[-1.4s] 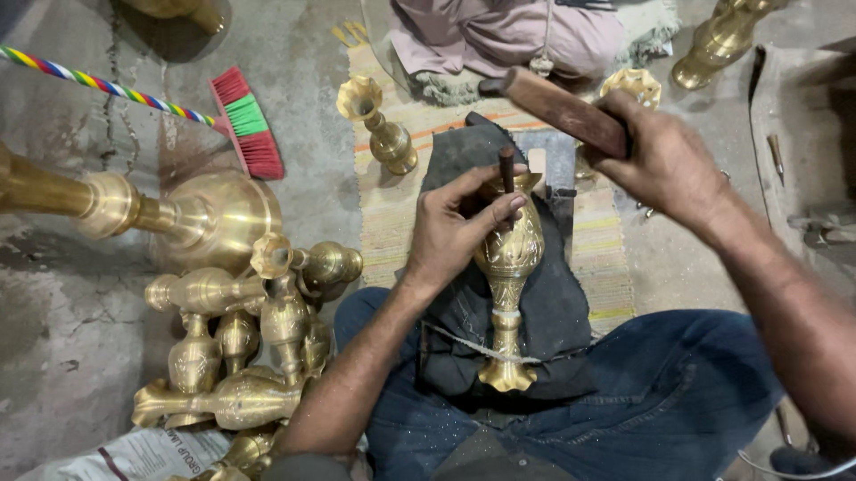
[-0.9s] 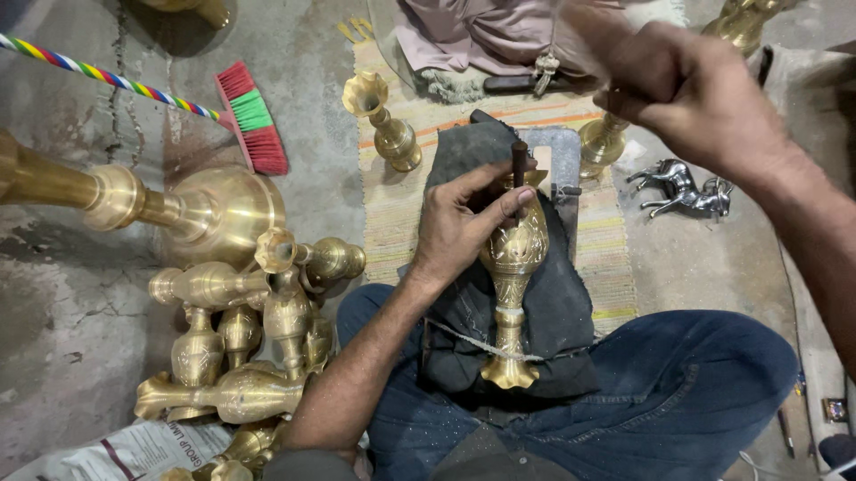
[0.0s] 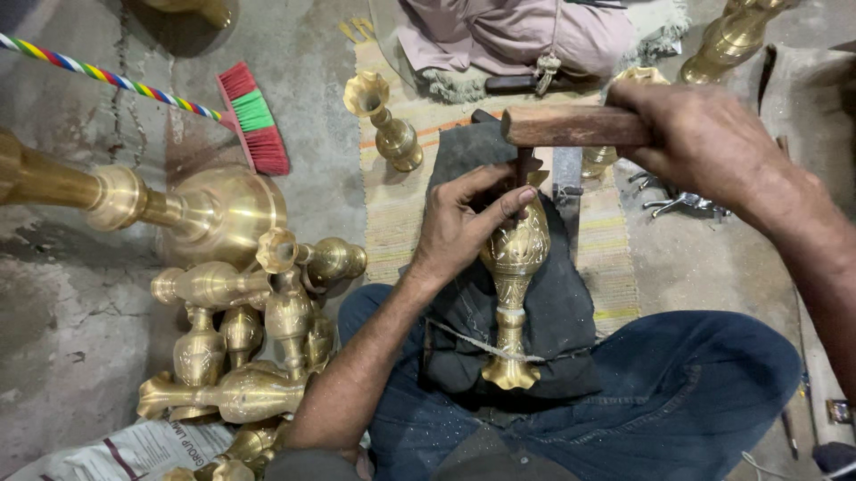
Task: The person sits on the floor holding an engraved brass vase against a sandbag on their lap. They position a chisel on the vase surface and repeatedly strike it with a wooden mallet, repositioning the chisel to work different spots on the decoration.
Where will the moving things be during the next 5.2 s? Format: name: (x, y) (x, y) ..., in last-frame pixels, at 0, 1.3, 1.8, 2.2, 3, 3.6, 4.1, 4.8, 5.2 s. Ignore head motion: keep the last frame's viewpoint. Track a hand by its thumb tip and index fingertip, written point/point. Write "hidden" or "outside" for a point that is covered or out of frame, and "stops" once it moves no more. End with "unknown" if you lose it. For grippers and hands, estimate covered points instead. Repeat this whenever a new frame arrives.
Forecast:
wooden mallet stick: (582, 127) (653, 84) (672, 65) (693, 63) (653, 65) (632, 91) (597, 128) (598, 115) (639, 89)
dark metal chisel: (523, 171) (535, 165) (535, 164) (533, 163) (537, 162) (537, 165) (539, 162) (538, 163) (485, 134)
left hand: (527, 199)/(526, 166) (536, 191)/(541, 160) (536, 190)/(542, 162) (535, 188)/(542, 158) (536, 187)/(541, 158) (539, 189)/(544, 161) (537, 191)/(540, 165) (536, 188)/(544, 156) (504, 161)/(506, 130)
right hand: (624, 148)/(619, 101) (619, 123)/(629, 116) (626, 105)/(642, 100) (631, 97)/(651, 95) (634, 119)/(653, 89) (626, 142)/(616, 123) (621, 163)/(626, 106) (621, 157)/(624, 116) (631, 147)/(644, 105)

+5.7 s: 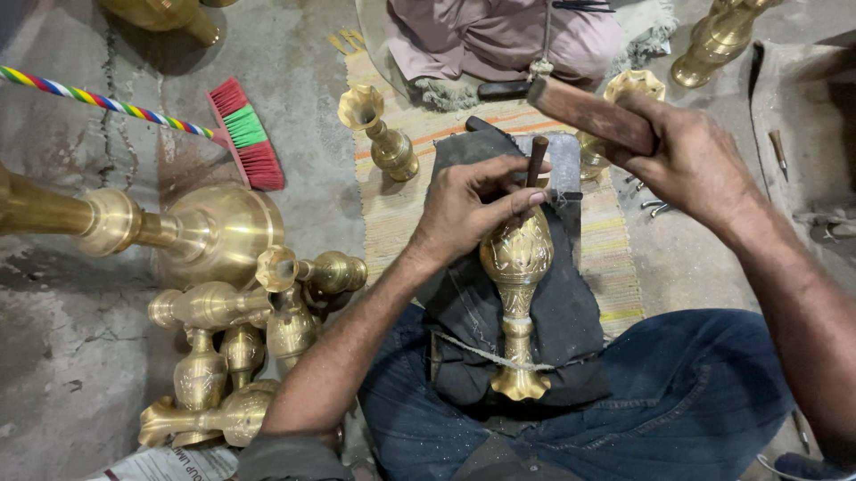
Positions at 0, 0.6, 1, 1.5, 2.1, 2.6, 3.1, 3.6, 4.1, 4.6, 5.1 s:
wooden mallet stick: (595, 116) (591, 128) (593, 134) (594, 136) (636, 72) (643, 69) (689, 75) (600, 127) (633, 105) (641, 97) (602, 132)
right hand: (605, 157)/(618, 118) (622, 159)/(623, 114) (629, 173)/(625, 119) (638, 165)/(630, 123) (632, 128)/(646, 95) (626, 118)/(641, 108) (637, 96)/(644, 99) (638, 162)/(632, 105) (635, 143)/(623, 111) (640, 149)/(632, 127) (644, 166)/(637, 109)

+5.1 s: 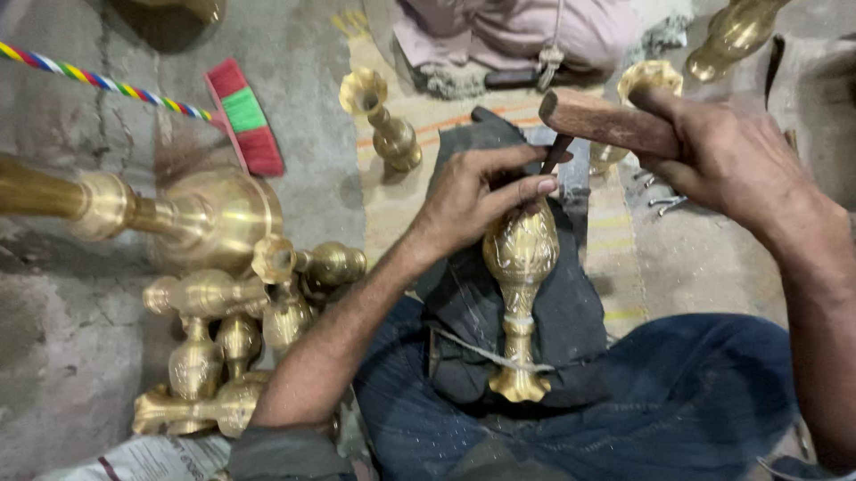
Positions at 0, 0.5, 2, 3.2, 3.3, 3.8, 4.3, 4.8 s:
wooden mallet stick: (613, 126) (618, 120) (706, 79) (546, 165) (526, 182) (541, 117) (563, 142) (580, 145)
dark metal chisel: (551, 159) (553, 158) (538, 158) (441, 159) (431, 181) (515, 200) (521, 196) (522, 201)
left hand: (548, 186)/(553, 156) (547, 185)/(556, 149) (539, 186)/(549, 155) (458, 173)/(453, 145) (448, 189)/(443, 163) (522, 220)/(512, 179) (523, 220)/(517, 190) (522, 229)/(515, 192)
right hand: (654, 162)/(650, 103) (661, 151)/(654, 97) (645, 93)/(668, 90) (541, 234)/(565, 153) (527, 254)/(540, 166) (545, 182)/(556, 122) (599, 168)/(594, 118) (634, 156)/(638, 119)

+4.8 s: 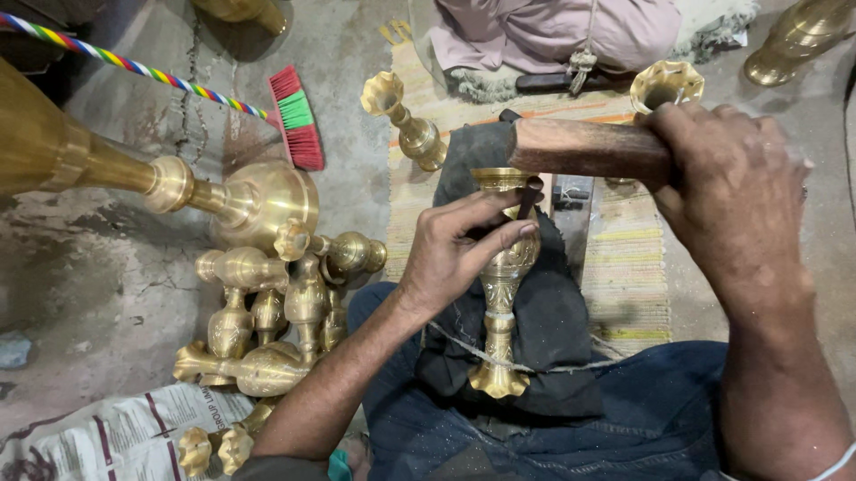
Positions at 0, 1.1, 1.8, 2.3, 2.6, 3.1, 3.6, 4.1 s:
wooden mallet stick: (594, 150) (601, 149) (606, 151) (586, 157) (590, 147) (703, 94) (644, 110) (621, 148)
right hand: (654, 163)/(657, 123) (622, 177)/(635, 141) (612, 178)/(627, 136) (622, 178)/(636, 147) (613, 170)/(618, 125) (622, 138)/(648, 126) (620, 165)/(628, 145) (607, 171)/(627, 150)

